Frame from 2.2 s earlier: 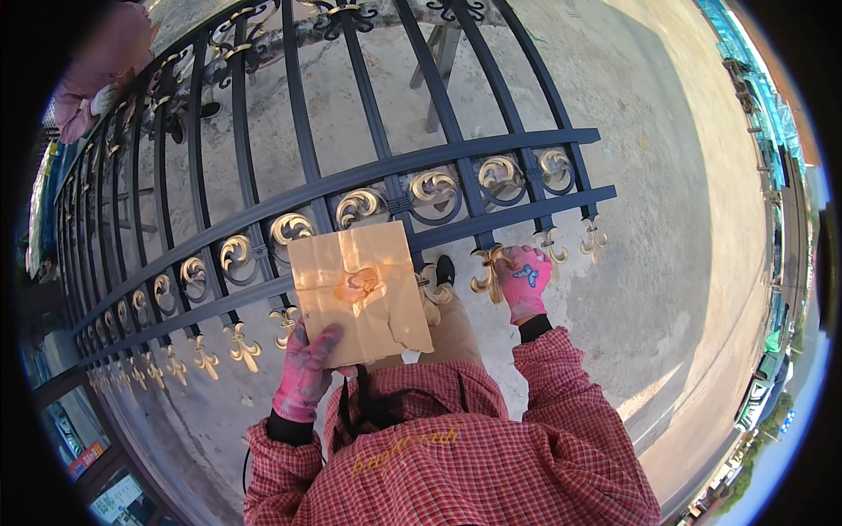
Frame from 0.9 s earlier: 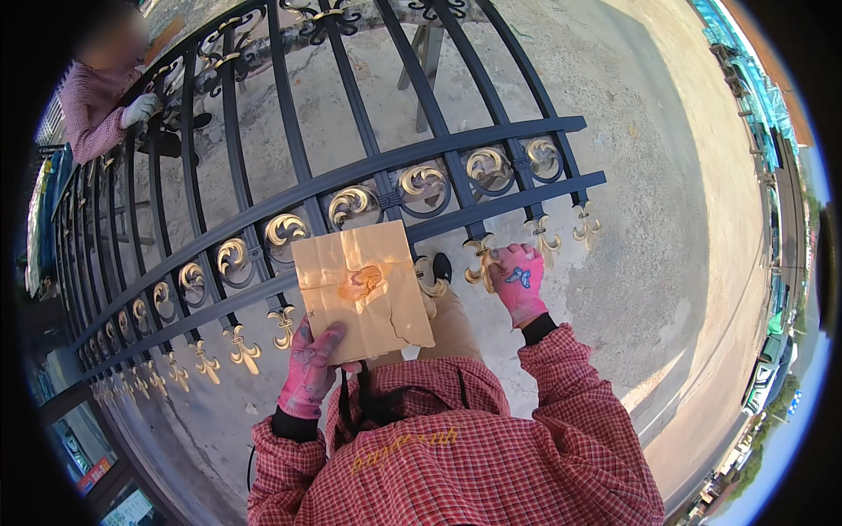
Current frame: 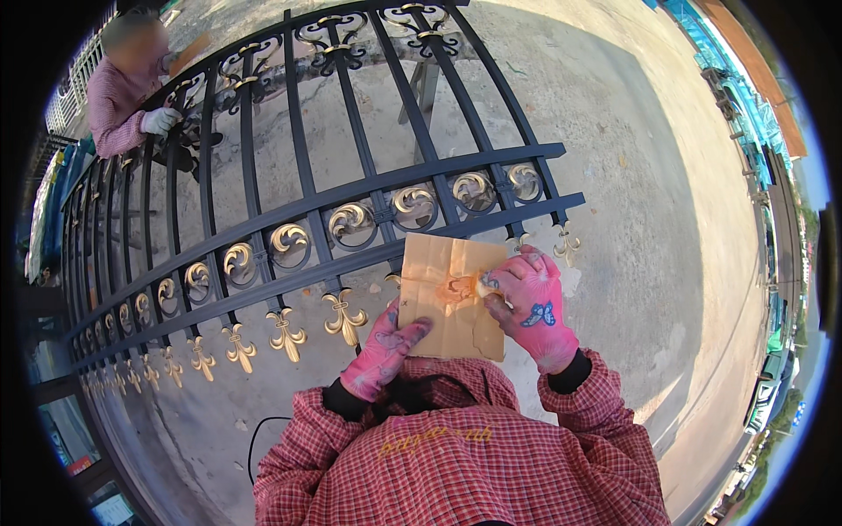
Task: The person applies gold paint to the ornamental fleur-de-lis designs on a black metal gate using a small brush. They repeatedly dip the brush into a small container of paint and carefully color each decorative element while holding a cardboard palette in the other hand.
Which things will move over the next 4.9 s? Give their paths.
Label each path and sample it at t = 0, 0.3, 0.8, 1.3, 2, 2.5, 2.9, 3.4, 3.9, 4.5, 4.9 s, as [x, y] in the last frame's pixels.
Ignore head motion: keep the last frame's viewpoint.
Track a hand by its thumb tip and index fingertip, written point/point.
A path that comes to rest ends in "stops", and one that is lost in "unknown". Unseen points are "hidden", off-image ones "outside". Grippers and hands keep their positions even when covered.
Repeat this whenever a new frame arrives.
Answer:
cardboard palette with gold paint: [454, 297] [448, 272] [436, 270] [414, 272] [411, 272] [412, 270] [411, 268] [409, 269] [416, 269] [458, 257] [501, 273]
small gold-stained paint applicator: [484, 285] [558, 260] [531, 261] [524, 261] [519, 253] [518, 246] [520, 246] [515, 246] [522, 257] [544, 263] [558, 246]
left hand: [423, 323]/[421, 294] [423, 294]/[422, 276] [416, 296]/[409, 283] [394, 301]/[386, 282] [387, 298]/[382, 284] [389, 296]/[383, 282] [388, 295]/[382, 280] [385, 298]/[379, 282] [391, 295]/[386, 280] [444, 281]/[433, 269] [482, 297]/[470, 272]
right hand: [492, 300]/[491, 282] [554, 272]/[557, 259] [533, 268]/[531, 261] [532, 265]/[527, 264] [523, 259]/[522, 252] [525, 251]/[524, 243] [527, 252]/[526, 244] [510, 254]/[515, 248] [526, 264]/[527, 258] [547, 269]/[546, 261] [563, 260]/[566, 239]

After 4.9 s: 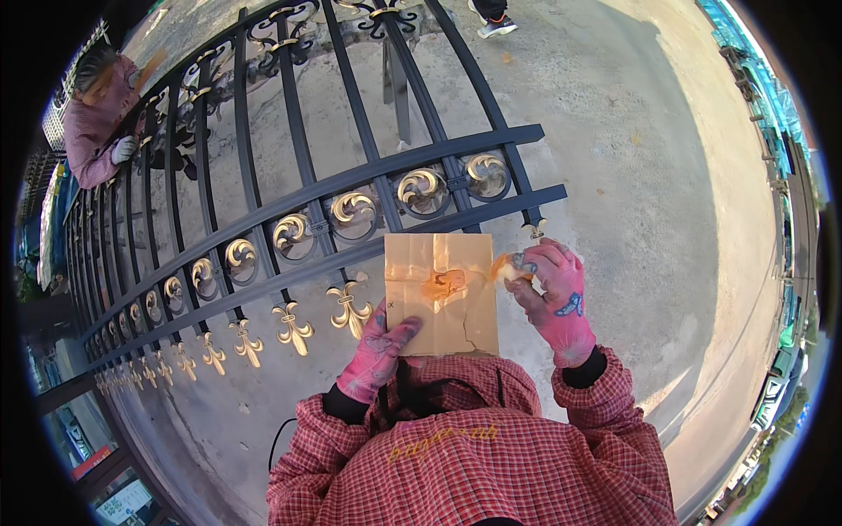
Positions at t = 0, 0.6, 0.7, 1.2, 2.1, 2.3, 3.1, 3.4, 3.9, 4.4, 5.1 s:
cardboard palette with gold paint: [441, 295] [437, 300] [438, 294] [449, 284] [436, 289] [434, 290] [427, 292] [423, 293] [428, 290] stops
small gold-stained paint applicator: [508, 268] [559, 261] [564, 252] [542, 246] [553, 248] [529, 253] [537, 237] [534, 236] [553, 235] [552, 224] [544, 255]
left hand: [412, 323]/[408, 290] [412, 333]/[410, 303] [412, 329]/[408, 301] [427, 318]/[418, 299] [416, 321]/[408, 301] [416, 326]/[407, 304] [409, 328]/[401, 308] [406, 328]/[397, 308] [409, 325]/[401, 304] stops
right hand: [514, 285]/[518, 261] [557, 274]/[562, 258] [564, 260]/[569, 248] [545, 255]/[546, 249] [562, 252]/[556, 245] [536, 259]/[531, 254] [536, 240]/[539, 235] [539, 241]/[542, 236] [549, 241]/[550, 232] [554, 230]/[557, 223] [547, 260]/[546, 257]

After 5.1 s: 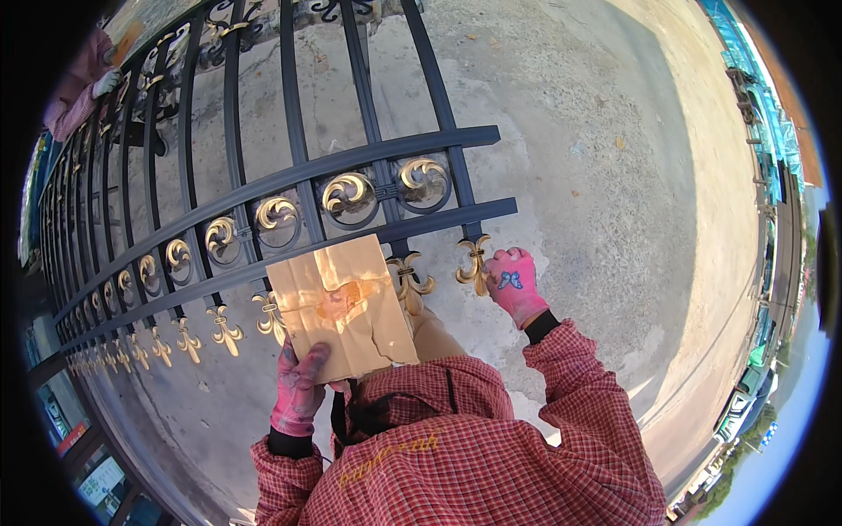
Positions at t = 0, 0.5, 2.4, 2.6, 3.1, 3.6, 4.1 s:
cardboard palette with gold paint: [341, 308] [330, 308] [285, 260] [286, 246] [286, 238] stops
small gold-stained paint applicator: [487, 270] [493, 282] [448, 172] [444, 181] [435, 173] [439, 183] [451, 183]
left hand: [316, 347]/[314, 325] [309, 348]/[306, 321] [265, 299]/[266, 277] [265, 284]/[266, 263] [261, 274]/[263, 253] [258, 281]/[259, 261] [255, 273]/[259, 255]
right hand: [489, 276]/[489, 272] [493, 289]/[493, 281] [451, 178]/[456, 170] [448, 183]/[452, 176] [437, 184]/[441, 175] [442, 196]/[440, 186] [454, 184]/[462, 184]

